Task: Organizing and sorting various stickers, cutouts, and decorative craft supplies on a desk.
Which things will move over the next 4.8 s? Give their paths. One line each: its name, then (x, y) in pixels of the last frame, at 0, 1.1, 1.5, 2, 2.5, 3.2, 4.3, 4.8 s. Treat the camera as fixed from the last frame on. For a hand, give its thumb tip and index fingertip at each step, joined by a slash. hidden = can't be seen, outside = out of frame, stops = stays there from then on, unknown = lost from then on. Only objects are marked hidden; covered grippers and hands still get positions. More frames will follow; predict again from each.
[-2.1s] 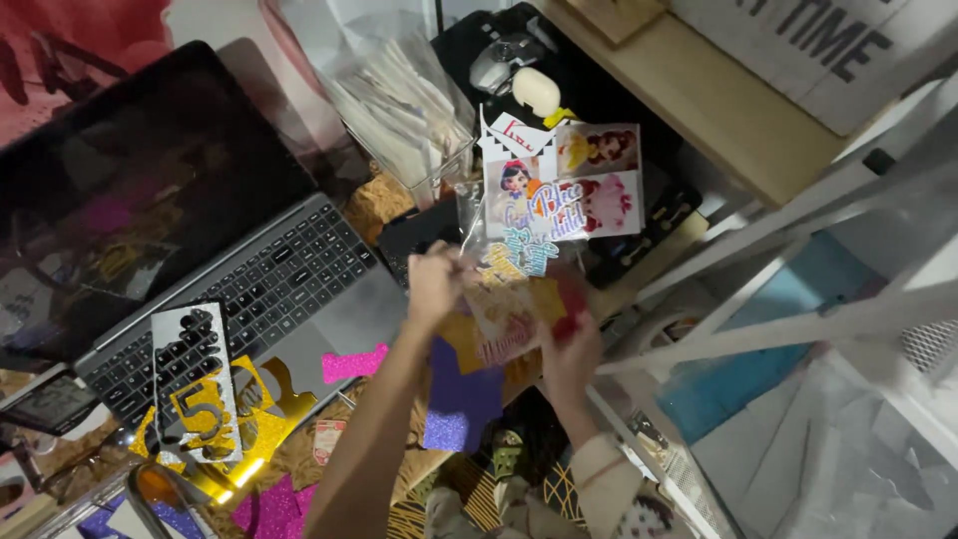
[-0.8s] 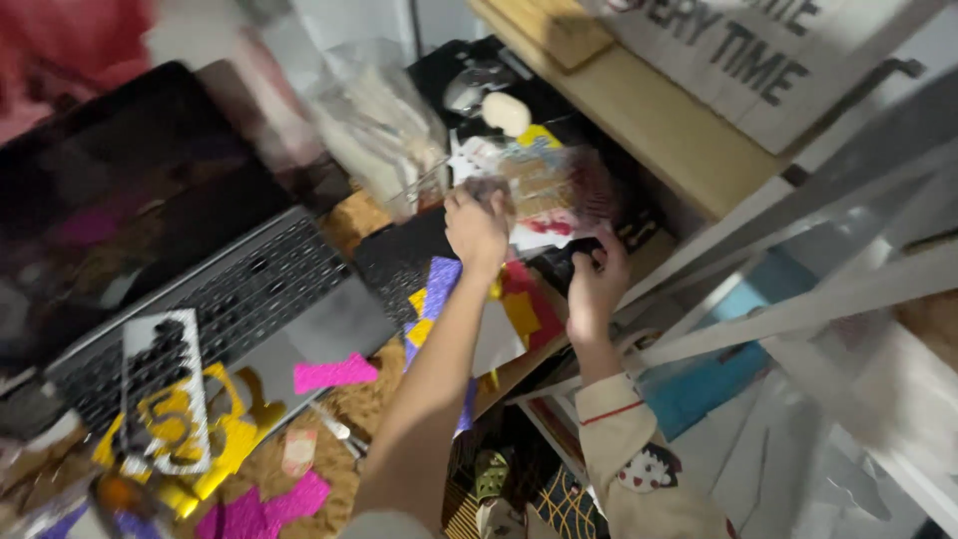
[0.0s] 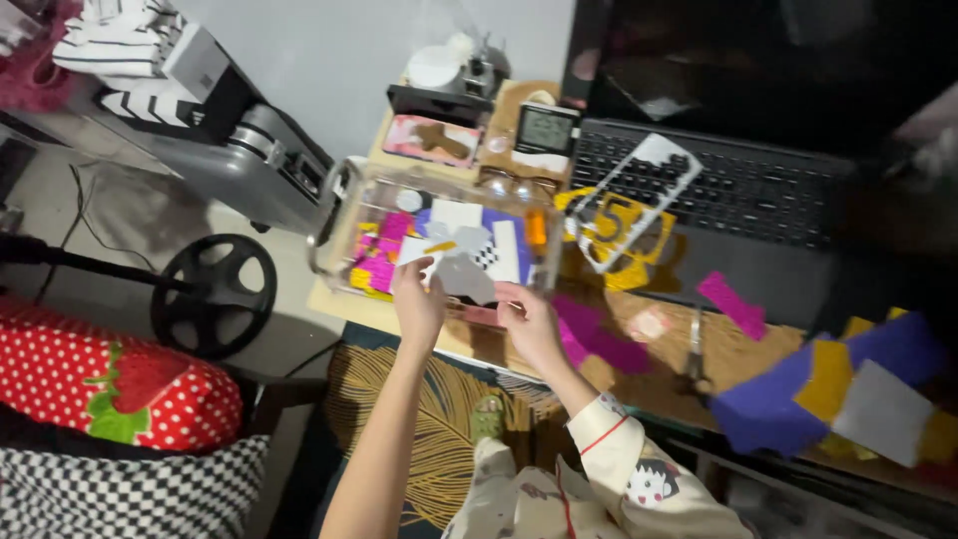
white paper strip: (425, 252) (408, 215) (404, 229) (412, 238) (400, 234) (472, 211) outside outside
left hand: (433, 276)/(429, 259) (384, 204)/(380, 193) (381, 228)/(373, 210) (382, 242)/(378, 228) (376, 239)/(367, 221) (449, 200)/(444, 172) outside outside
right hand: (502, 305)/(497, 286) (471, 274)/(482, 268) (465, 276)/(475, 262) (457, 286)/(464, 262) (464, 244)/(473, 237) (492, 216)/(491, 204) outside outside

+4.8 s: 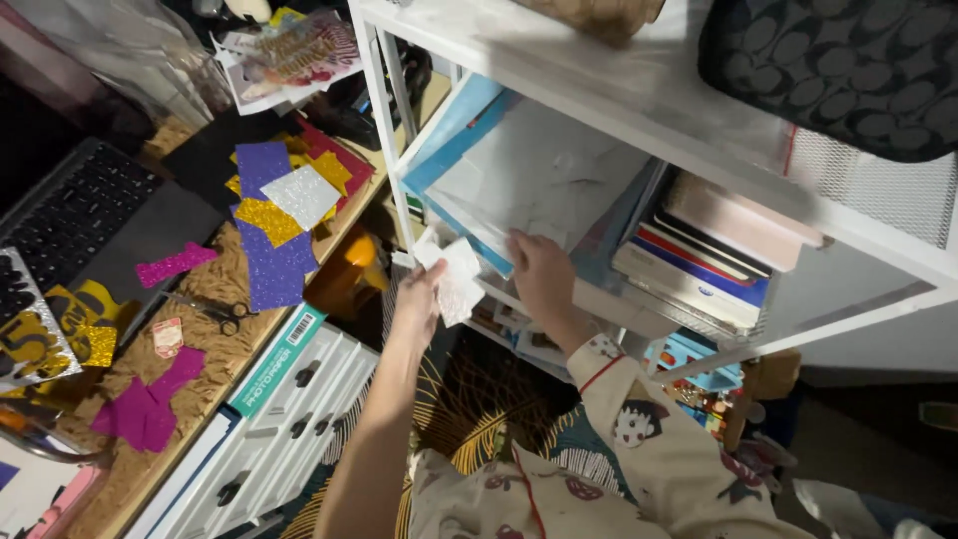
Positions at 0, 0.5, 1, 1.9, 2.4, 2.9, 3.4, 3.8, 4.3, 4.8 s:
left hand: (442, 262)/(445, 258) (471, 220)/(457, 212) (399, 225)/(395, 221) (189, 333)/(196, 322) (168, 228)/(166, 202) (278, 237)/(277, 190) (270, 309)/(280, 310) (197, 339)/(215, 331) outside outside
right hand: (513, 251)/(508, 240) (495, 223)/(491, 207) (410, 211)/(394, 181) (150, 125)/(134, 125) outside (69, 199)/(55, 204) (69, 136)/(48, 133) outside outside (101, 506)/(87, 502)

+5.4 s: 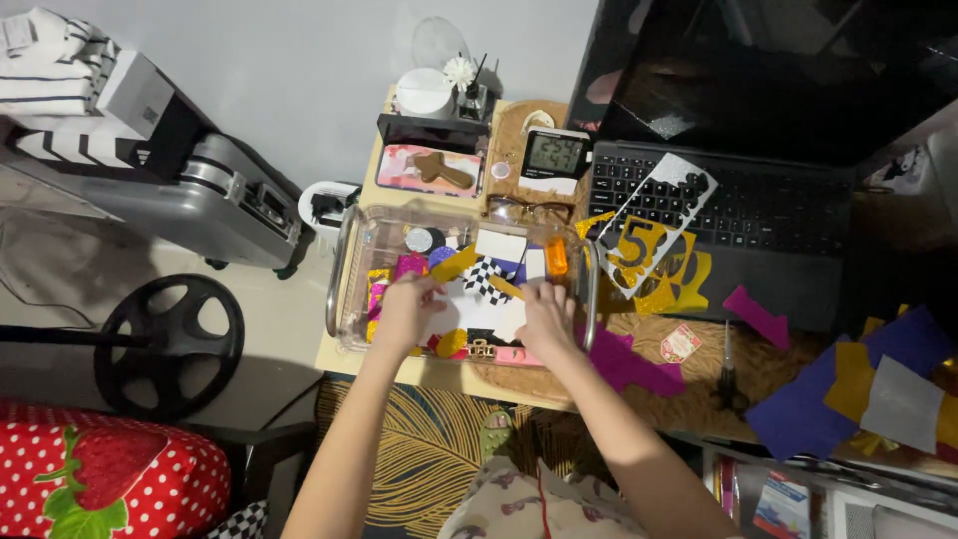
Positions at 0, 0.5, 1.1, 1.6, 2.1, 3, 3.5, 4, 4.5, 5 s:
silver glitter paper square: (903, 404) (903, 404) (903, 404) (903, 404) (903, 404) (903, 404) (878, 428) (856, 363) (816, 451) outside
gold glitter paper strip: (506, 286) (526, 285) (544, 297) (556, 279) (835, 388) (881, 416) (886, 417) (877, 406) (911, 444) (911, 444)
green brick cutout: hidden (492, 284) (530, 316) (506, 319) stops
small white paper scrap: hidden (479, 309) (511, 321) (447, 301) (720, 362) (833, 399) (815, 359) (796, 318) (747, 404) outside
left hand: (441, 310)/(440, 291) (462, 311)/(463, 294) (501, 341)/(505, 336) (471, 313)/(473, 309) (703, 358)/(709, 357) (813, 419)/(837, 379) (863, 398)/(845, 391) (798, 334)/(796, 307) (749, 410)/(747, 387) outside
right hand: (528, 334)/(524, 290) (532, 294)/(525, 283) (546, 308)/(535, 303) (528, 321)/(535, 291) (800, 397)/(825, 385) (858, 430)/(891, 419) (849, 437)/(865, 432) (846, 417)/(862, 413) outside outside

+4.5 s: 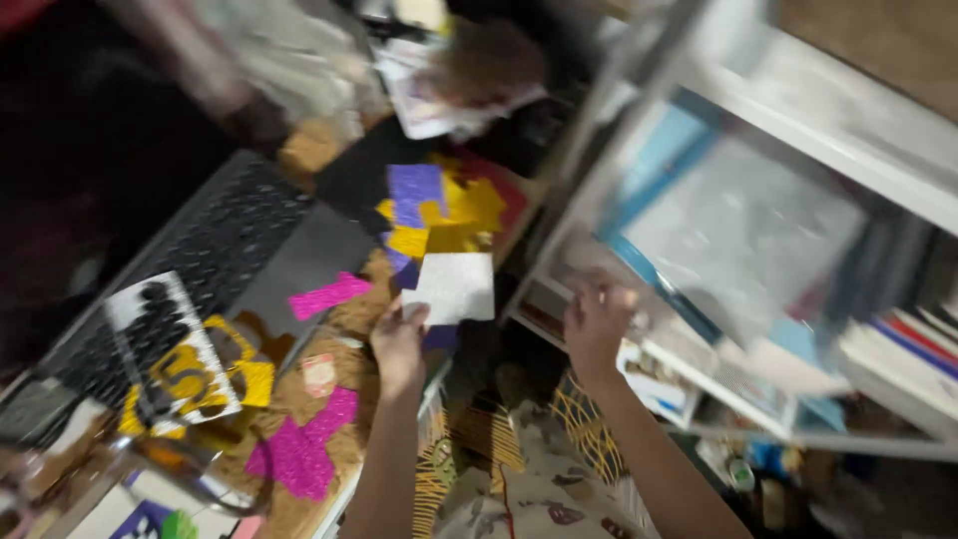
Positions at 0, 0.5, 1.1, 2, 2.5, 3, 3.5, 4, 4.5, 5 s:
silver glitter paper square: (457, 286) (606, 333) (629, 288) hidden hidden hidden hidden hidden hidden hidden
small white paper scrap: (415, 304) (554, 338) hidden hidden hidden hidden hidden hidden hidden hidden
long white paper sheet: outside outside outside outside outside outside outside outside (313, 372) (330, 310)
left hand: (418, 307)/(403, 295) (568, 345)/(568, 333) (623, 303)/(616, 288) (415, 402)/(407, 393) outside outside outside outside (311, 442)/(292, 418) (317, 394)/(300, 376)
right hand: (572, 301)/(572, 275) (690, 324)/(700, 295) (672, 325)/(667, 308) (468, 429)/(451, 406) outside (295, 536)/outside outside outside (349, 382)/(342, 360) (371, 303)/(365, 276)

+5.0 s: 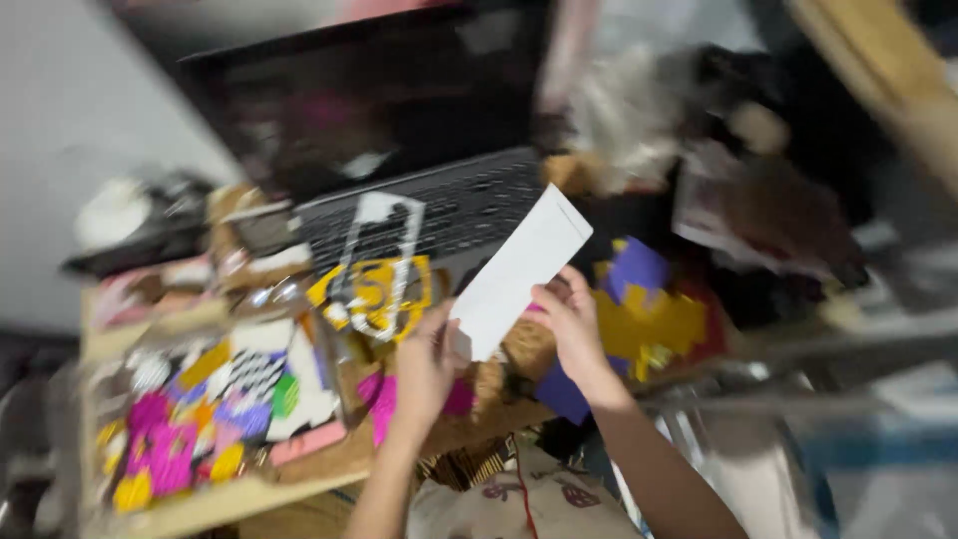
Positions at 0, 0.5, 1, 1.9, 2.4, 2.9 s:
long white paper sheet: (518, 273) (124, 322) (139, 322) (145, 315) stops
magenta glitter paper scrap: (157, 443) (157, 443) (157, 443) (157, 443) (138, 436) (155, 459)
left hand: (449, 328)/(449, 304) (37, 344)/(44, 321) (111, 324)/(117, 313) (231, 376)/(207, 354) (229, 442)/(197, 402) (224, 435)/(215, 397)
right hand: (536, 292)/(544, 266) (280, 296)/(275, 277) (251, 302)/(241, 281) (300, 374)/(289, 365) (255, 420)/(258, 385) (263, 411)/(250, 400)

